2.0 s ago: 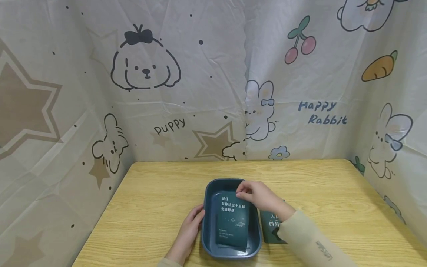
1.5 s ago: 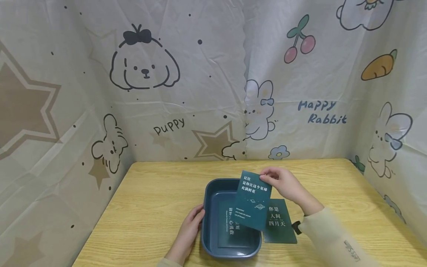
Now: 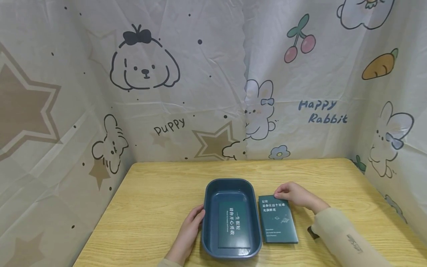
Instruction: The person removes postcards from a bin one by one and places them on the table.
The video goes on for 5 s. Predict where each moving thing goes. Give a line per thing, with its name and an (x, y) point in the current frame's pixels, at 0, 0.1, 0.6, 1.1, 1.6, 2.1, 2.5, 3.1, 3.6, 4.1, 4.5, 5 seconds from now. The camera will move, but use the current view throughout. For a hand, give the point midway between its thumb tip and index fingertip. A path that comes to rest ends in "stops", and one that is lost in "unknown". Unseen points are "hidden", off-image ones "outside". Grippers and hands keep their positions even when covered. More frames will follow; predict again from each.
right hand: (267, 194) (267, 194) (267, 195) (267, 197) (268, 197) (268, 197) (268, 197) (268, 197) (261, 192) (245, 188) (233, 193) (221, 201)

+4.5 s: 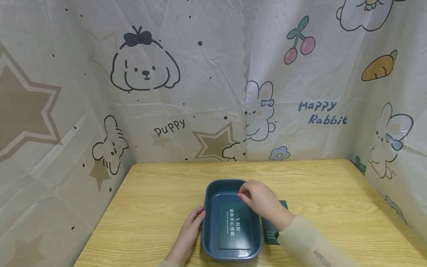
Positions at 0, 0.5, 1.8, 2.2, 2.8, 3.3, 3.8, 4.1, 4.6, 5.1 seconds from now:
green postcard with sideways white text: (234, 225) (234, 225) (234, 225) (234, 225) (234, 224) (234, 224) (233, 222) (232, 222) (236, 211) (254, 200)
right hand: (233, 194) (222, 202) (228, 207) (228, 207) (227, 206) (226, 205) (225, 199) (225, 197) (231, 185) (249, 175)

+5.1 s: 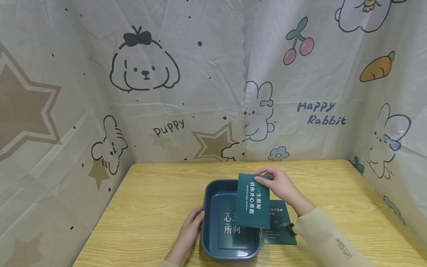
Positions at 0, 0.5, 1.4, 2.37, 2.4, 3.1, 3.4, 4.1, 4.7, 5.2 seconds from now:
green postcard with sideways white text: (254, 200) (272, 201) (277, 215) (276, 218) (276, 218) (276, 220) stops
right hand: (248, 175) (264, 176) (266, 191) (265, 197) stops

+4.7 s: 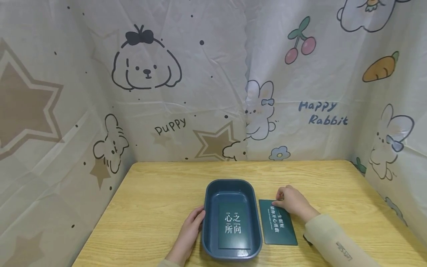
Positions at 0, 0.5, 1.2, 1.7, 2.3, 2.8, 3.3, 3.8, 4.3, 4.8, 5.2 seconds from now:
right hand: (268, 199) (268, 199) (260, 190) (246, 190) (229, 195) (224, 203) (224, 205) stops

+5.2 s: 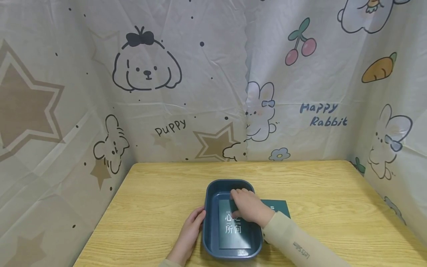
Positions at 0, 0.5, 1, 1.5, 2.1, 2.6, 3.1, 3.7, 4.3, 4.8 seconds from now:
green postcard with four large characters: (234, 224) (233, 222) (235, 210) (257, 199) (277, 203) (282, 213) (279, 218) stops
right hand: (226, 205) (226, 198) (234, 186) (257, 175) (271, 178) (271, 188) (267, 193) (266, 195) stops

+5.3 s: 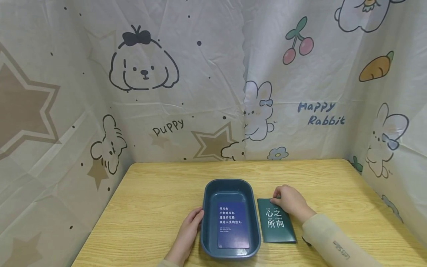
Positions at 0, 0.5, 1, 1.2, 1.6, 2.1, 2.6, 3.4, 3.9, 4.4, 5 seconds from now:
right hand: (266, 198) (266, 198) (267, 198) (267, 198) (266, 197) (258, 187) (239, 189) (222, 203) (224, 207) stops

